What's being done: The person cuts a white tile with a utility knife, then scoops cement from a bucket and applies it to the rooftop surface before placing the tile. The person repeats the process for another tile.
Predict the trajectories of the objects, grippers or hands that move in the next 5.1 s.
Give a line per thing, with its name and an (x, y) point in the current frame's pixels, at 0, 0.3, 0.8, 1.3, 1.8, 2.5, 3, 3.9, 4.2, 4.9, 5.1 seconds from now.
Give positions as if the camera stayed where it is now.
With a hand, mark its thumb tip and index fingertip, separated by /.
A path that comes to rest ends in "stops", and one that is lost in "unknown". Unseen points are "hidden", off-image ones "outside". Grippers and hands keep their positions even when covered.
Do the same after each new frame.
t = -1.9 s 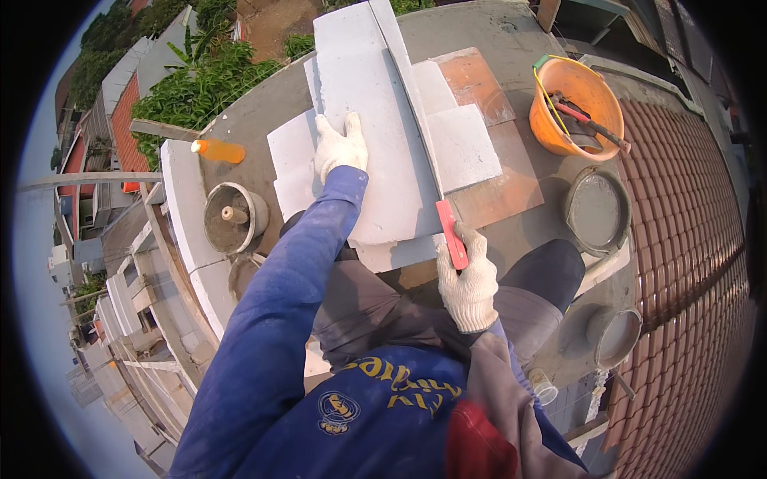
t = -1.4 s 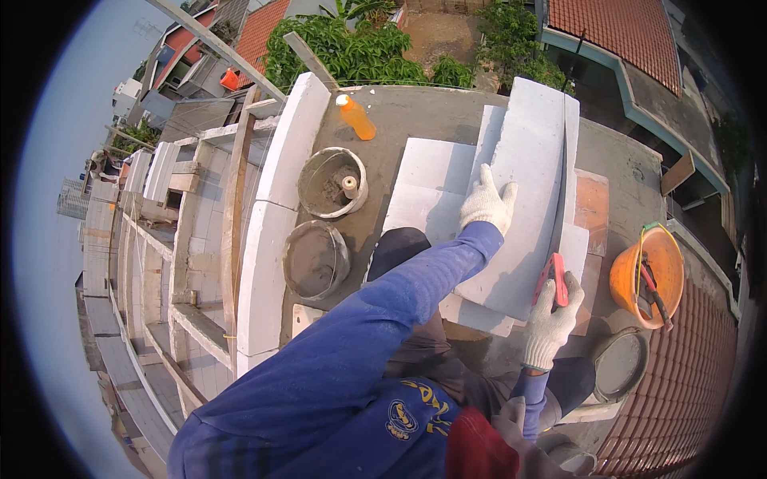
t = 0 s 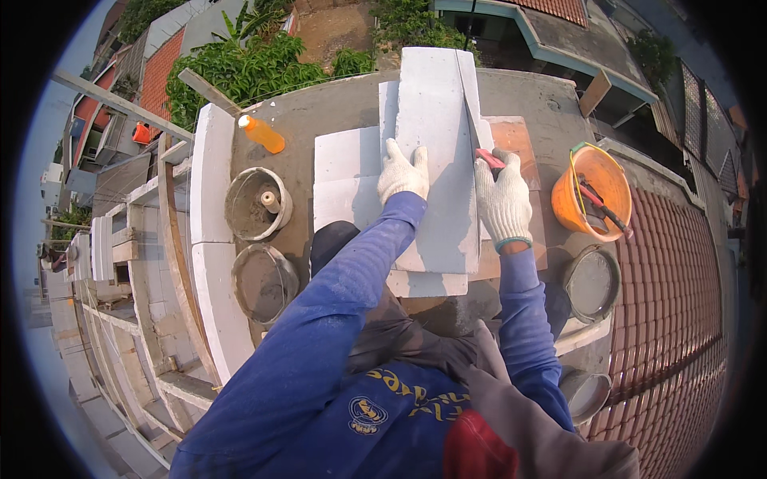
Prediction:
hand saw with red handle: (472, 125) (480, 211) (485, 244) (474, 200) (478, 189) (480, 235) (479, 240) (484, 246) (476, 132) (474, 151) (486, 244)
right hand: (481, 165)/(498, 155) (483, 286)/(504, 266) (485, 321)/(508, 302) (480, 263)/(499, 246) (485, 243)/(502, 227) (461, 300)/(482, 283) (463, 308)/(483, 292) (479, 323)/(501, 302) (485, 156)/(496, 156) (481, 195)/(496, 182) (484, 326)/(509, 305)

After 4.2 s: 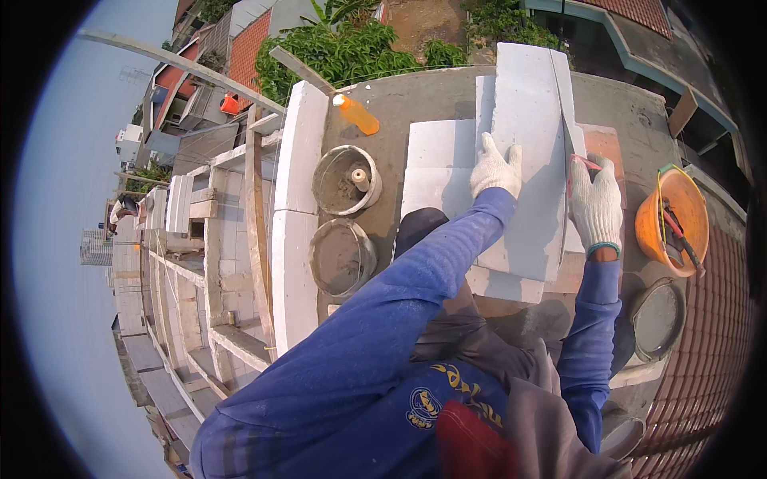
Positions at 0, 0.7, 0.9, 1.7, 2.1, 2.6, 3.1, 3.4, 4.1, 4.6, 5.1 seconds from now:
hand saw with red handle: (568, 137) (566, 156) (568, 253) (582, 169) (563, 280) (558, 294) (561, 260) (543, 299) (567, 228) (580, 187) (582, 159)
right hand: (576, 162)/(587, 163) (570, 202)/(585, 191) (552, 338)/(579, 321) (570, 205)/(588, 197) (535, 353)/(561, 338) (528, 361)/(554, 345) (531, 330)/(555, 316) (512, 360)/(532, 348) (543, 292)/(563, 280) (562, 233)/(581, 227) (567, 195)/(582, 191)

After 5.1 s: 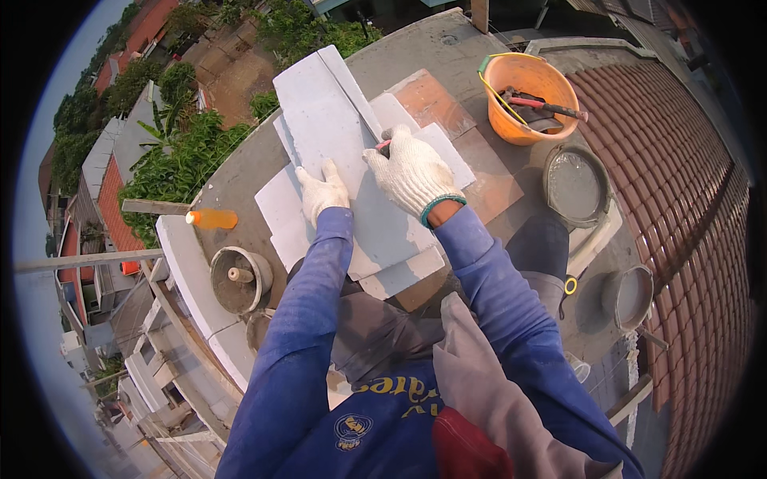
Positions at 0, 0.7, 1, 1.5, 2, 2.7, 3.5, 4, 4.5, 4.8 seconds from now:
hand saw with red handle: (370, 129) (416, 223) (401, 186) (406, 201) (424, 240) (420, 221) (431, 227) (423, 223) (402, 185) (434, 249)
right hand: (377, 170)/(391, 155) (434, 296)/(449, 264) (416, 246)/(430, 220) (421, 266)/(435, 239) (442, 309)/(456, 282) (432, 295)/(447, 267) (460, 287)/(472, 263) (443, 294)/(457, 264) (415, 243)/(427, 217) (452, 324)/(467, 289)

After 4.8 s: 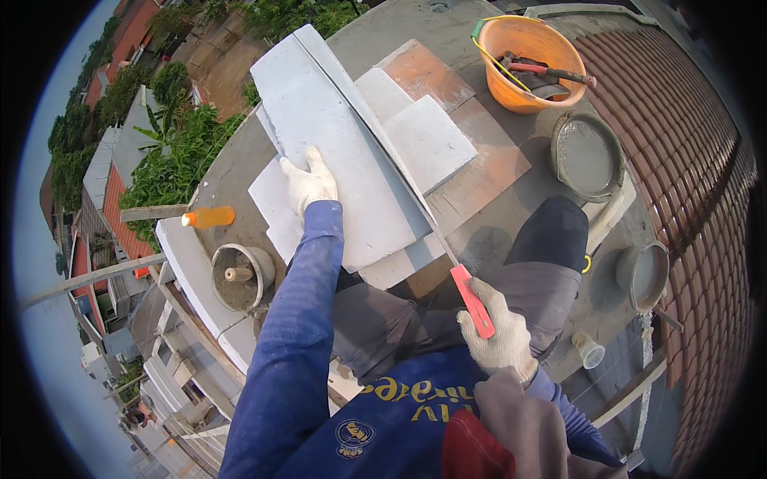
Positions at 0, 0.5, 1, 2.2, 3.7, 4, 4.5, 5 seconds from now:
hand saw with red handle: (439, 235) (413, 206) (412, 196) (449, 251) (433, 220) (426, 207) (450, 252) (441, 240)
right hand: (460, 318)/(476, 278) (431, 282)/(447, 240) (429, 269)/(442, 232) (470, 331)/(477, 294) (452, 299)/(465, 259) (449, 289)/(462, 253) (463, 317)/(477, 283) (455, 309)/(471, 269)

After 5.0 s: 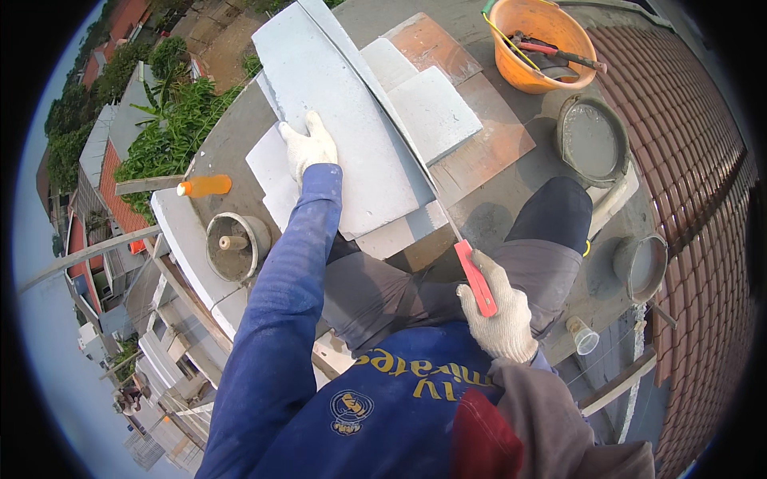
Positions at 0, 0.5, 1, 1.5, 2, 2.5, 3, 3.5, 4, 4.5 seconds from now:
hand saw with red handle: (443, 210) (432, 193) (422, 164) (427, 156) (427, 170) (421, 173) (429, 184) (444, 208) (461, 236) (438, 186)
left hand: (311, 115)/(282, 130) (310, 117)/(281, 130) (312, 113)/(284, 129) (319, 112)/(288, 126) (315, 109)/(280, 120) (390, 69)/(377, 73) (392, 68)/(370, 75) (391, 71)/(367, 80) (395, 67)/(369, 77) (398, 71)/(375, 78)
right hand: (455, 282)/(473, 241) (447, 247)/(460, 212) (439, 231)/(455, 196) (444, 228)/(460, 198) (443, 245)/(459, 205) (440, 242)/(455, 205) (454, 266)/(466, 223) (460, 292)/(474, 250) (476, 310)/(488, 269) (454, 263)/(466, 222)

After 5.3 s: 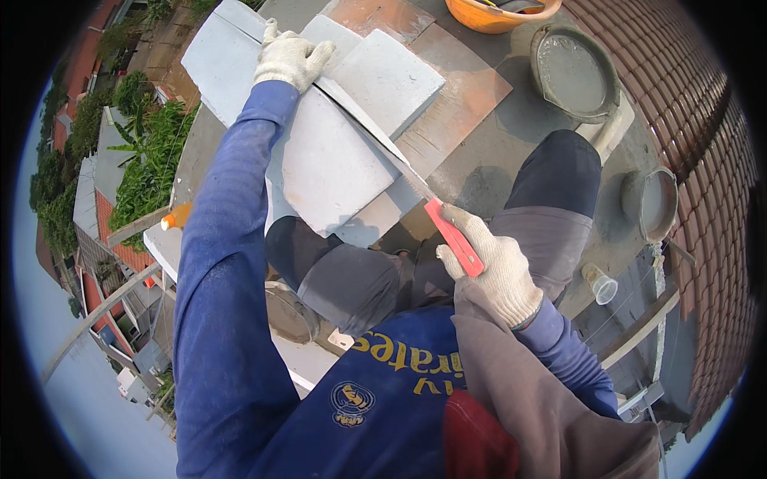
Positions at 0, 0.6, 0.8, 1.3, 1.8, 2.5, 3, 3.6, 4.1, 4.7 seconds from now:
hand saw with red handle: (409, 175) (412, 182) (423, 194) (427, 202) (408, 178) (411, 181) (436, 210) (418, 184) (439, 213) (436, 180)
right hand: (450, 264)/(452, 215) (453, 266)/(456, 223) (458, 277)/(461, 228) (465, 286)/(464, 235) (463, 266)/(455, 217) (452, 266)/(455, 215) (467, 291)/(473, 239) (469, 280)/(465, 231) (476, 294)/(479, 243) (474, 256)/(478, 213)

